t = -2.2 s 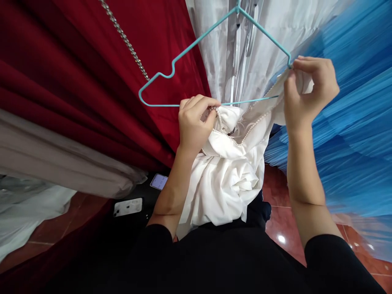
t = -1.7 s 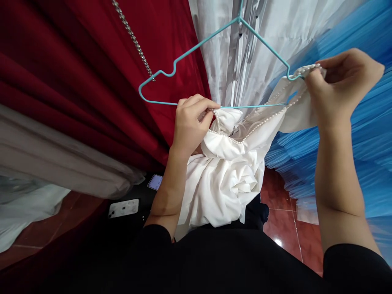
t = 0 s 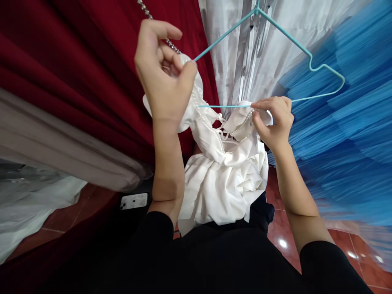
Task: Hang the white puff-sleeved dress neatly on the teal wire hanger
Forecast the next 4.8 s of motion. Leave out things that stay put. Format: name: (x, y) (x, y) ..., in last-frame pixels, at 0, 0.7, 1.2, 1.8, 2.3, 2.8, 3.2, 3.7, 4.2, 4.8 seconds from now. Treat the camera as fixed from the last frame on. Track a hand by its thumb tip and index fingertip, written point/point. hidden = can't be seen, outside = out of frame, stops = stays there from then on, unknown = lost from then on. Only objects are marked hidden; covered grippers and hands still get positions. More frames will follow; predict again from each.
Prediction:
white puff-sleeved dress: (224, 162) (227, 161) (234, 160) (230, 156) (226, 157) (225, 161) (227, 164) (231, 162) (230, 162) (229, 168)
teal wire hanger: (252, 67) (246, 67) (244, 67) (247, 66) (246, 67) (240, 66) (241, 65) (240, 64) (240, 66) (253, 67)
left hand: (192, 42)/(179, 42) (232, 108)/(244, 110) (231, 110)/(244, 112) (212, 91)/(215, 79) (158, 73)/(160, 50) (157, 107)/(159, 102) (215, 114)/(221, 113) (221, 106)/(228, 106) (219, 104)/(226, 105) (223, 113)/(228, 115)
right hand: (255, 110)/(250, 108) (298, 114)/(297, 113) (316, 59)/(326, 40) (243, 112)/(236, 106) (244, 113)/(237, 113) (245, 113)/(236, 115) (247, 114)/(237, 117) (293, 87)/(297, 70) (307, 108)/(307, 105) (257, 113)/(249, 112)

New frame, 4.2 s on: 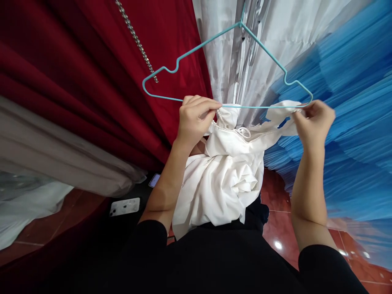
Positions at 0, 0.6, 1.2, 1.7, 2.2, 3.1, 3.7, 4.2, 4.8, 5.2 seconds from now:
white puff-sleeved dress: (225, 163) (224, 169) (215, 164) (222, 164) (222, 160) (224, 161) (221, 160) (220, 160) (224, 165) (226, 165)
teal wire hanger: (234, 73) (246, 75) (248, 74) (247, 73) (243, 74) (237, 74) (244, 75) stops
left hand: (214, 108)/(221, 109) (218, 117)/(223, 118) (156, 71)/(148, 74) (231, 106)/(240, 107) (224, 115)/(241, 113) (221, 113)/(237, 112) (189, 87)/(189, 70) (158, 79)/(145, 76) (220, 115)/(226, 113) (220, 112)/(225, 112)
right hand: (296, 113)/(296, 110) (250, 116)/(243, 116) (256, 115)/(249, 117) (253, 116)/(247, 114) (329, 106)/(350, 96) (293, 81)/(296, 69) (238, 120)/(230, 111) (239, 121)/(230, 108) (237, 122)/(229, 110) (284, 91)/(294, 73)

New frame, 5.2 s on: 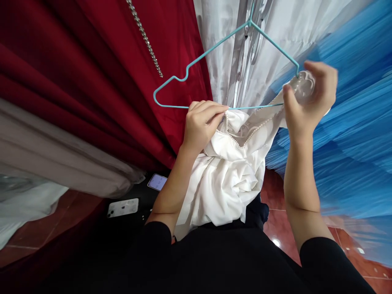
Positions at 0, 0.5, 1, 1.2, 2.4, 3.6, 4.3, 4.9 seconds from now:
white puff-sleeved dress: (228, 165) (225, 166) (230, 168) (226, 168) (224, 164) (227, 161) (223, 157) (226, 164)
teal wire hanger: (245, 73) (233, 72) (249, 73) (251, 71) (251, 74) (242, 71) (248, 73) (246, 72)
left hand: (222, 111)/(226, 112) (213, 108)/(219, 108) (225, 111)/(231, 112) (224, 112)/(227, 112) (237, 107)/(246, 109) (227, 110)/(238, 112) (128, 67)/(131, 75) (220, 111)/(226, 108)
right hand: (286, 90)/(296, 72) (299, 105)/(300, 101) (252, 111)/(247, 107) (253, 108)/(251, 109) (252, 117)/(248, 116) (241, 118)/(237, 105) (243, 115)/(235, 108) (241, 119)/(234, 106)

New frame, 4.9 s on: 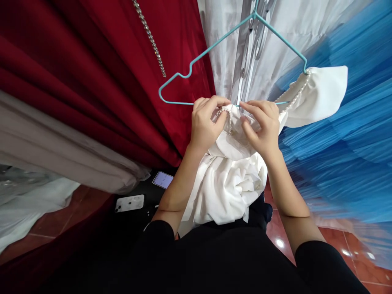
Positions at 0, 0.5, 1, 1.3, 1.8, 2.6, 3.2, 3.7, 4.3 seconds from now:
teal wire hanger: (250, 69) (242, 68) (247, 68) (250, 68) (254, 69) (255, 69) (245, 69) (242, 69) (246, 69)
left hand: (223, 109)/(230, 106) (215, 108)/(223, 107) (220, 109)/(228, 107) (229, 114)/(232, 113) (149, 94)/(145, 93) (241, 102)/(248, 105) (226, 108)/(239, 111) (225, 108)/(237, 111) (198, 87)/(198, 74)
right hand: (244, 117)/(238, 104) (316, 82)/(314, 72) (269, 124)/(264, 122) (251, 113)/(244, 107) (256, 113)/(247, 107) (253, 114)/(246, 110) (327, 101)/(345, 93) (312, 70)/(318, 56) (239, 116)/(233, 107)

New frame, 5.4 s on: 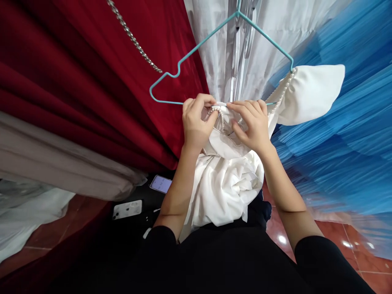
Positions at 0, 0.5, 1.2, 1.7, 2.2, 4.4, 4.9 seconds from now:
white puff-sleeved dress: (230, 165) (232, 162) (226, 166) (227, 167) (215, 163) (220, 157) (219, 163)
teal wire hanger: (236, 67) (239, 68) (232, 67) (244, 68) (242, 68) (238, 68) (226, 67)
left hand: (214, 108)/(217, 107) (216, 112)/(225, 111) (209, 108)/(217, 106) (206, 120)/(211, 118) (139, 76)/(129, 79) (196, 77)/(184, 65) (160, 98)/(152, 104)
right hand: (234, 120)/(224, 107) (294, 73)/(296, 67) (279, 120)/(276, 118) (248, 111)/(240, 110) (249, 113)/(240, 113) (235, 117)/(228, 108) (231, 118)/(220, 109)

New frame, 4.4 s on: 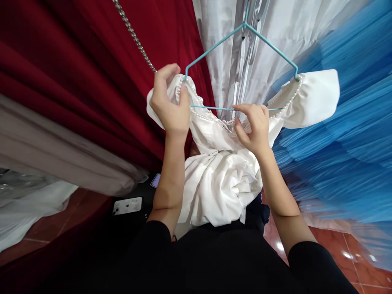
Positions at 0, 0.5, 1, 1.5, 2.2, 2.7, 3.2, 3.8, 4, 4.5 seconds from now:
white puff-sleeved dress: (222, 157) (220, 163) (228, 165) (228, 166) (229, 167) (228, 168) (217, 163) (219, 163) (224, 164) (226, 162)
teal wire hanger: (243, 74) (231, 73) (244, 74) (234, 74) (244, 73) (242, 73) (245, 74) stops
left hand: (203, 81)/(192, 70) (167, 99)/(160, 105) (221, 113)/(230, 104) (214, 110)/(222, 112) (222, 113)/(233, 113) (201, 127)/(202, 117) (150, 80)/(146, 70) (160, 70)/(172, 56) (210, 71)/(202, 60) (235, 112)/(246, 114)
right hand: (238, 120)/(232, 111) (234, 120)/(224, 111) (235, 125)/(227, 114) (292, 90)/(287, 81) (263, 122)/(258, 121) (252, 117)/(244, 114) (253, 117)/(247, 114) (254, 117)/(248, 115) (253, 117)/(245, 116) (300, 116)/(301, 113)

